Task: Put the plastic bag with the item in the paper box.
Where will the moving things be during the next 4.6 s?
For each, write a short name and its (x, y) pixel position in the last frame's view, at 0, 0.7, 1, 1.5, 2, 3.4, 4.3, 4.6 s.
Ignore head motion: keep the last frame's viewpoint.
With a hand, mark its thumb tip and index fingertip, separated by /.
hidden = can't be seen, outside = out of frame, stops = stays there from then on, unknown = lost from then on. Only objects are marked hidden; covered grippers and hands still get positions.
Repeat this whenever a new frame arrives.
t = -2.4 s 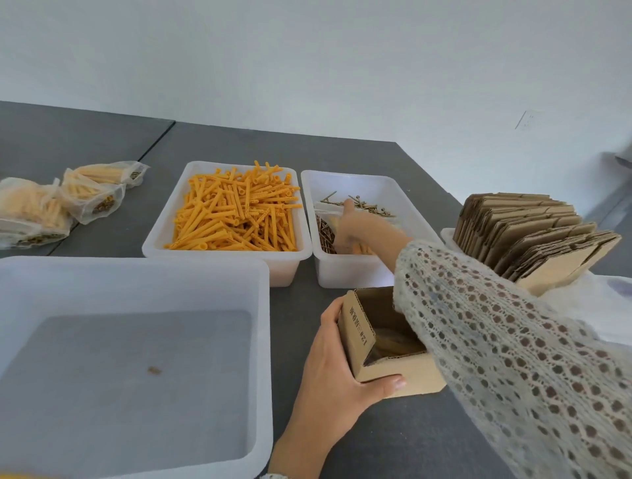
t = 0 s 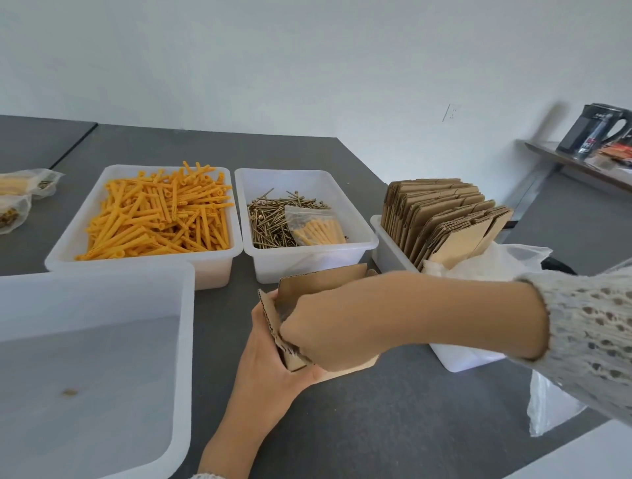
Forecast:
small brown cardboard box: (318, 321) (362, 281) (363, 277) (352, 275) stops
foldable brown cardboard box: hidden hidden hidden (462, 216) (458, 217) (370, 365) (369, 389) (353, 388)
left hand: (335, 364)/(280, 289) (337, 308)/(305, 249) (334, 305)/(292, 254) (310, 339)/(289, 302) (312, 355)/(296, 317) (317, 400)/(279, 349) (336, 412)/(299, 326) (314, 416)/(288, 332)
right hand: (318, 331)/(294, 337) (498, 232)/(477, 210) (479, 233)/(458, 222) (438, 209)/(436, 209) (445, 202)/(432, 217) (440, 356)/(447, 310) (439, 394)/(369, 348) (419, 361)/(356, 311)

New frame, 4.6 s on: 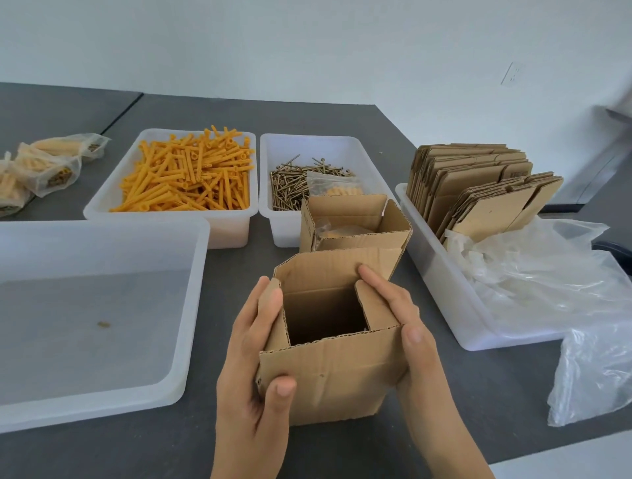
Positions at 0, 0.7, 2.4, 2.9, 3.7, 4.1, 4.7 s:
foldable brown cardboard box: (334, 341) (327, 341) (333, 360) (346, 349) (361, 336) (350, 322) (345, 313)
clear plastic bag of yellow anchors and screws: (335, 186) (335, 186) (335, 186) (335, 186) (335, 186) (335, 186) (319, 183)
left hand: (287, 359)/(274, 281) (291, 335)/(265, 278) (362, 371)/(360, 268) unknown
right hand: (401, 318)/(354, 271) (370, 317)/(388, 260) (355, 360)/(356, 272) unknown

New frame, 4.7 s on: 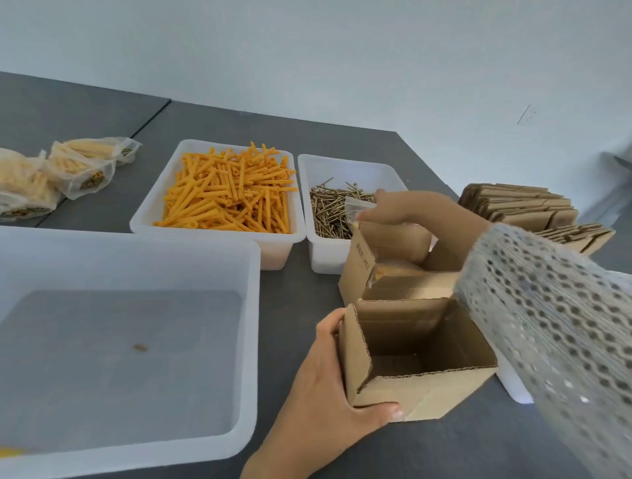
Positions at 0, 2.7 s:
left hand: (410, 412)/(352, 303) (415, 431)/(365, 310)
right hand: (356, 214)/(375, 198) (412, 377)/(365, 352)

